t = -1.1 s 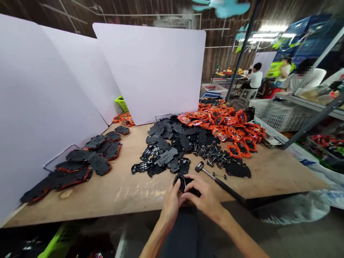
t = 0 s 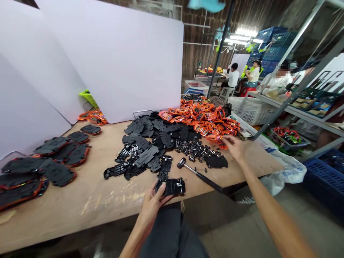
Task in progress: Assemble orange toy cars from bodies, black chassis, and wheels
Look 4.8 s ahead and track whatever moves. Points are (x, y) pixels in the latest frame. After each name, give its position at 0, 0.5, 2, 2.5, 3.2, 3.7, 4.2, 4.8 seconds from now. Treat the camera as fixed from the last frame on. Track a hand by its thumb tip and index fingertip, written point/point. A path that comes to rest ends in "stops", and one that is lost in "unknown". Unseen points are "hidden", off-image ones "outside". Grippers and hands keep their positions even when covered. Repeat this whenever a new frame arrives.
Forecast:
black toy car chassis: (171, 187) (157, 194) hidden (162, 185) hidden hidden hidden (159, 187)
orange toy car body: (216, 139) (179, 177) (158, 197) (165, 194) (169, 190) (161, 184) (162, 188) (162, 193)
left hand: (166, 182)/(165, 179) (153, 189)/(152, 188) (147, 188)/(148, 193) (161, 195)/(162, 189) (169, 191)/(168, 189) (165, 186)/(161, 181) unknown
right hand: (220, 138)/(220, 139) (191, 175)/(192, 174) (155, 206)/(151, 186) (168, 191)/(167, 184) (167, 189)/(170, 183) (167, 191)/(171, 177) unknown

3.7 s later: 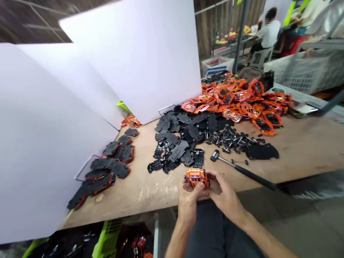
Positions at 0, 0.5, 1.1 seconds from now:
orange toy car body: (197, 177) (197, 183) (197, 189)

